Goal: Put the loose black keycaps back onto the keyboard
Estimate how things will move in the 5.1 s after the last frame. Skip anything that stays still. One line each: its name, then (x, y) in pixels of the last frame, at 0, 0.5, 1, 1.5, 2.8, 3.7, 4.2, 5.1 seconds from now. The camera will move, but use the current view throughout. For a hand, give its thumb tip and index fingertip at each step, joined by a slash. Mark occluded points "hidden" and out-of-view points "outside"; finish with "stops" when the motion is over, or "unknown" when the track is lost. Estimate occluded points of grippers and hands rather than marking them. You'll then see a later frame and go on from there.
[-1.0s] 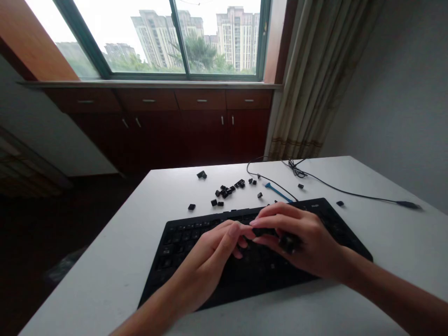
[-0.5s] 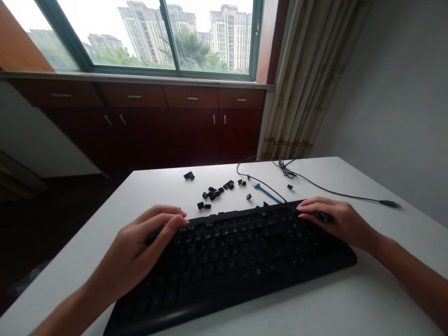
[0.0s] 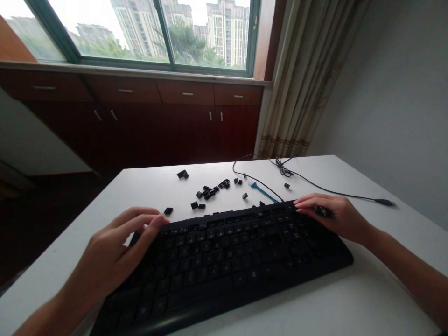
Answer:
small black and silver tool: (323, 212) (325, 222) (325, 223) (373, 186) (228, 187) (261, 201) (270, 210) (310, 256)
long black keycap: hidden hidden hidden hidden (219, 188) (244, 199) (244, 204) (276, 238)
left hand: (165, 224)/(165, 226) (162, 215)/(164, 222) (160, 218)/(165, 222) (159, 217)/(165, 223) (210, 198)/(212, 195) (216, 199)/(215, 191) (240, 211)/(239, 203) (175, 249)/(182, 249)
right hand: (306, 213)/(298, 210) (307, 219)/(297, 216) (310, 223)/(298, 219) (331, 177)/(354, 207) (228, 190)/(218, 186) (244, 208)/(246, 190) (253, 215)/(241, 202) (302, 247)/(279, 245)

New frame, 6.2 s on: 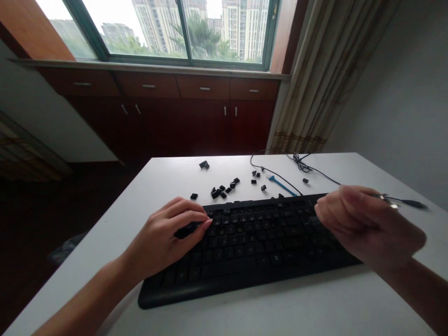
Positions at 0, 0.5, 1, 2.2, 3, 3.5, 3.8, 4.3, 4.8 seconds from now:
small black and silver tool: (387, 201) (321, 196) (242, 186) (282, 229) (285, 236) (256, 237) (244, 249) (245, 243) (238, 230)
black keycap: hidden hidden (229, 189) (259, 228) (262, 224) (231, 229) (220, 235) (221, 235) (212, 231)
black keycap: hidden hidden (222, 192) (215, 208) (209, 218) (193, 213) (185, 207) stops
left hand: (205, 224)/(210, 223) (209, 202)/(214, 194) (227, 190)/(225, 190) (213, 213)/(215, 207) (210, 228)/(208, 215) (199, 217)/(194, 210) (192, 209)/(188, 203) (193, 212)/(189, 206) (193, 213)/(190, 206)
right hand: (343, 191)/(369, 229) (282, 189)/(301, 215) (239, 188)/(232, 188) (264, 234)/(262, 226) (276, 232)/(263, 229) (243, 233)/(237, 236) (236, 244)/(219, 243) (238, 239)/(222, 243) (221, 233)/(215, 234)

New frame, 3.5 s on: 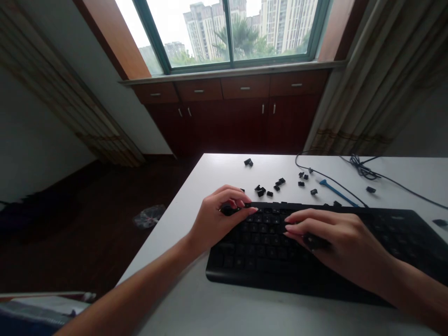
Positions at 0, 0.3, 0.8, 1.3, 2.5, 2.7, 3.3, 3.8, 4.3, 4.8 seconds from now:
small black and silver tool: (315, 242) (299, 251) (300, 245) (297, 231) (298, 246) (301, 240) (299, 245) (299, 207) (289, 211) (288, 193)
black keycap: (285, 228) (272, 231) (272, 231) (267, 225) (269, 228) (270, 227) (270, 229) hidden hidden hidden
black keycap: (249, 205) (240, 199) (241, 202) (241, 202) (242, 205) (243, 206) (243, 205) (243, 201) (247, 203) (243, 206)
left hand: (254, 210)/(250, 203) (247, 202)/(242, 196) (249, 205)/(244, 199) (249, 206)/(245, 199) (250, 208)/(247, 203) (250, 208)/(246, 203) (250, 209)/(247, 204) (249, 206)/(247, 197) (248, 208)/(250, 197) (251, 212)/(246, 199)
right hand: (299, 235)/(292, 236) (289, 244)/(272, 239) (290, 239)/(274, 239) (277, 229)/(270, 230) (285, 236)/(269, 231) (287, 234)/(272, 232) (286, 236)/(272, 238) (272, 196)/(299, 234) (258, 200)/(279, 231) (262, 191)/(265, 198)

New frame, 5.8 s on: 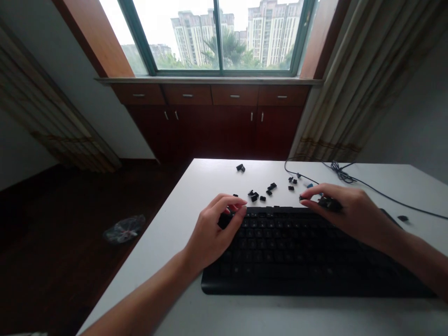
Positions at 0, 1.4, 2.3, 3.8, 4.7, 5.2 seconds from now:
small black and silver tool: (329, 203) hidden (307, 218) (320, 220) (328, 171) (283, 190)
black keycap: (302, 200) (275, 213) (286, 213) (294, 212) hidden hidden
left hand: (244, 211)/(247, 205) (240, 204)/(243, 202) (240, 204)/(242, 202) (240, 204)/(243, 204) (242, 193)/(243, 188) (266, 201)/(266, 192)
right hand: (308, 206)/(303, 198) (302, 211)/(277, 213) (313, 214)/(289, 215) (309, 220)/(297, 219) (300, 165)/(317, 190) (276, 194)/(268, 188)

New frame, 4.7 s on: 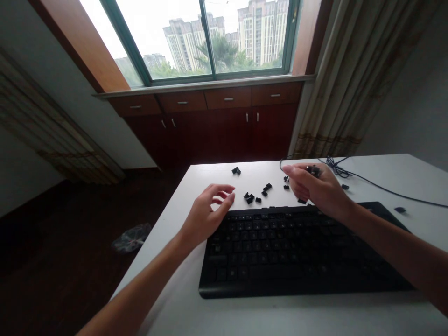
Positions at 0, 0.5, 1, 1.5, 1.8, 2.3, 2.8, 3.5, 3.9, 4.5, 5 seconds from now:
small black and silver tool: (313, 171) (277, 190) (276, 188) (289, 172) (294, 165) (294, 166) (296, 164) (333, 136) (340, 135) (293, 202) (312, 218)
black keycap: hidden hidden (260, 191) (259, 166) (258, 165) (265, 167) (271, 170) (274, 203) (272, 208) (271, 213) (273, 211)
black keycap: hidden (265, 193) (266, 192) (275, 177) (278, 167) (276, 169) (279, 166) (306, 143) (311, 142) (274, 206) (287, 209)
left hand: (235, 197)/(237, 192) (261, 203)/(261, 194) (266, 196)/(271, 194) (257, 163)/(264, 166) (258, 160)/(264, 167) (260, 167)/(266, 163) (271, 172)/(274, 169) (275, 208)/(275, 202) (272, 210)/(274, 207) (273, 217)/(282, 214) (273, 217)/(280, 217)
right hand: (286, 167)/(305, 190) (271, 195)/(263, 190) (271, 192)/(267, 191) (276, 179)/(273, 173) (280, 171)/(275, 168) (278, 171)/(276, 167) (283, 169)/(276, 166) (313, 143)/(306, 146) (314, 144)/(311, 143) (282, 205)/(283, 204) (300, 215)/(287, 210)

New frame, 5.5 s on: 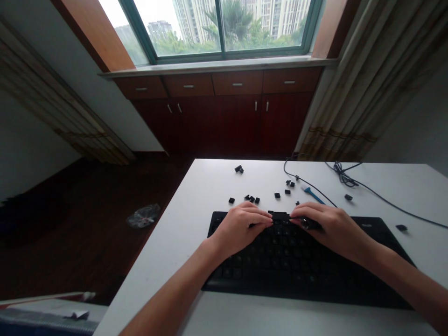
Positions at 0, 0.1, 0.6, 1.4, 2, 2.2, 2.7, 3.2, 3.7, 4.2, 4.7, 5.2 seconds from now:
small black and silver tool: (310, 224) (306, 219) (303, 203) (290, 230) (293, 227) (292, 228) (303, 215) (296, 195) (310, 196) (333, 195) (310, 203) (295, 236)
black keycap: (290, 218) (289, 216) (287, 202) (270, 220) (270, 220) (270, 220) hidden hidden hidden hidden hidden hidden
black keycap: (298, 203) (298, 203) (298, 203) (298, 203) (298, 203) (298, 203) (298, 203) (298, 203) (298, 203) (314, 196) (287, 204) (275, 221)
left hand: (271, 225)/(277, 225) (271, 225)/(276, 226) (271, 225)/(276, 226) (245, 198)/(248, 199) (245, 198)/(248, 199) (245, 198)/(248, 198) (245, 198)/(247, 198) (245, 198)/(247, 198) (246, 199)/(248, 201) (248, 200)/(249, 202) (257, 212)/(260, 205) (276, 227)/(276, 221)
right hand: (302, 224)/(291, 218) (298, 220)/(290, 215) (287, 209)/(286, 203) (286, 226)/(270, 224) (285, 224)/(272, 223) (287, 225)/(271, 223) (275, 209)/(286, 225) (267, 188)/(285, 212) (296, 204)/(295, 202) (317, 200)/(316, 200) (292, 209)/(290, 203) (287, 229)/(275, 219)

